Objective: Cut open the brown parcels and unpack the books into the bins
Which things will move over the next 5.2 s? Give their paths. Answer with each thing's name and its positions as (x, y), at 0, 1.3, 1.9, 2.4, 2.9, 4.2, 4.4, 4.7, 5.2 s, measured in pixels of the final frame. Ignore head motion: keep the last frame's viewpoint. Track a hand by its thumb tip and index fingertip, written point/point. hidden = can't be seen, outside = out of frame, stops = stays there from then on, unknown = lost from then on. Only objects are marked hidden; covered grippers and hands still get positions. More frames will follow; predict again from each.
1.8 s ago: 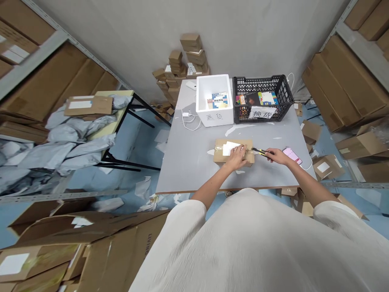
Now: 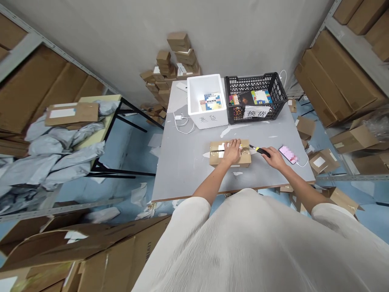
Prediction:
small brown cardboard box: (230, 152) (241, 162) (241, 152) (242, 154) stops
black and yellow utility knife: (261, 151) (260, 145) (261, 148) (262, 150) hidden (237, 154) (236, 154) (244, 154) (268, 151)
left hand: (240, 148)/(241, 140) (231, 161)/(224, 152) (231, 162)/(224, 147) (229, 161)/(220, 149) (227, 160)/(227, 150) (228, 167)/(233, 160) stops

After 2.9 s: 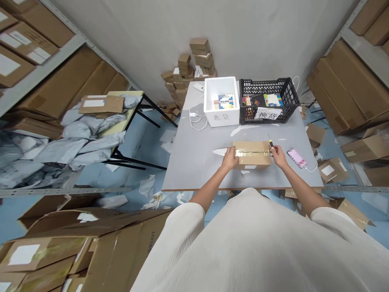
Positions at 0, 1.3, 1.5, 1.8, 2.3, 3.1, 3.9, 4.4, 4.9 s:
black and yellow utility knife: hidden (246, 152) (246, 152) (253, 152) (277, 152) (282, 151) (275, 152) (284, 162) (279, 158)
left hand: (236, 157)/(237, 148) (236, 164)/(242, 158) (236, 164)/(241, 158) (236, 163)/(241, 157) (237, 162)/(239, 157) (258, 167)/(259, 155) (256, 168)/(259, 155) (257, 167)/(259, 152) (257, 153)/(259, 143)

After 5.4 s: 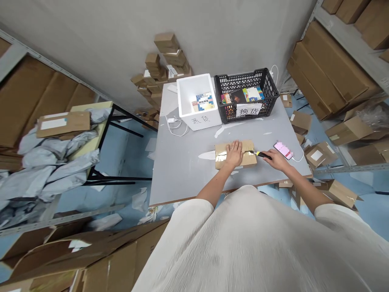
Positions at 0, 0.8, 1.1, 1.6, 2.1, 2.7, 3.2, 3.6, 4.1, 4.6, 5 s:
small brown cardboard box: (236, 154) (235, 155) (236, 155) (237, 154) (237, 152) (235, 152) (229, 149) (222, 153) stops
black and yellow utility knife: (262, 155) (267, 153) (266, 150) (244, 143) (247, 144) (251, 145) (252, 144) (249, 156) (253, 150) (249, 150) (257, 158)
left hand: (243, 151)/(242, 141) (242, 151)/(242, 142) (243, 152)/(242, 143) (238, 168)/(236, 153) (227, 159)/(224, 149) (244, 155)/(237, 143) (232, 165)/(239, 148) (234, 164)/(237, 150) (235, 166)/(237, 154) stops
right hand: (263, 158)/(260, 152) (267, 155)/(266, 150) (267, 153)/(266, 148) (246, 146)/(245, 142) (249, 147)/(250, 145) (249, 148)/(252, 147) (250, 144)/(253, 145) (243, 152)/(247, 154) (253, 152)/(254, 152) (250, 151)/(251, 152) (251, 158)/(256, 159)

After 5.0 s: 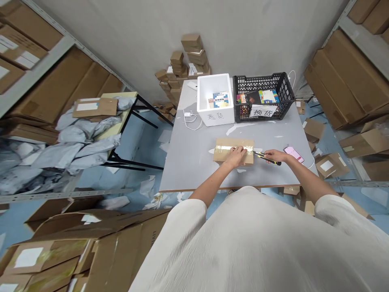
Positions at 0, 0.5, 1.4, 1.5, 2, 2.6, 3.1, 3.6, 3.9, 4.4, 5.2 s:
black and yellow utility knife: (267, 158) (269, 157) (260, 153) (260, 152) (271, 147) (272, 147) (275, 150) (267, 153) stops
left hand: (244, 164)/(247, 152) (245, 162)/(248, 149) (244, 149)/(246, 140) (244, 150)/(246, 139) (244, 151)/(246, 140) (234, 161)/(232, 148) (236, 161)/(231, 149) (237, 161)/(232, 149) (227, 155)/(225, 145) (227, 154)/(218, 142) (223, 155)/(223, 152)
right hand: (261, 158)/(265, 160) (264, 157)/(268, 159) (262, 157)/(260, 153) (262, 157)/(259, 153) (271, 151)/(271, 146) (271, 154)/(273, 152) (271, 157)/(275, 154) (260, 149)/(260, 146) (253, 150)/(253, 144) (254, 144)/(258, 138) (250, 139)/(250, 138)

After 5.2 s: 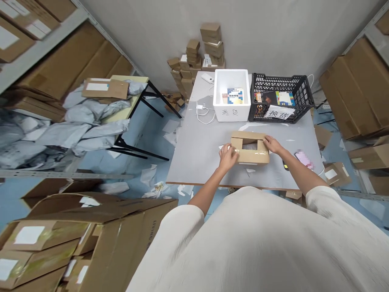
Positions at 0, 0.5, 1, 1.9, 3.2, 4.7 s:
left hand: (236, 153)/(236, 150) (239, 169)/(244, 161) (237, 166)/(234, 149) (236, 167)/(232, 147) (238, 162)/(238, 137) (239, 163)/(236, 138)
right hand: (263, 140)/(262, 138) (258, 146)/(259, 139) (254, 148)/(259, 137) (261, 151)/(264, 138) (266, 147)/(264, 147) (240, 157)/(237, 158)

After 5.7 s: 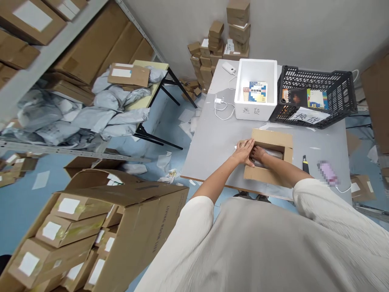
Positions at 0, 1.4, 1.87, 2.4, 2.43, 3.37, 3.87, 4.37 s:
small brown cardboard box: hidden hidden (264, 154) (265, 157) (265, 157) (269, 154) (249, 139) (225, 134)
book in translucent plastic bag: (272, 155) (330, 146) (305, 153) (297, 160) (297, 161) (300, 161) stops
right hand: (254, 160)/(252, 159) (330, 153)/(334, 155) (303, 158)/(306, 160) unknown

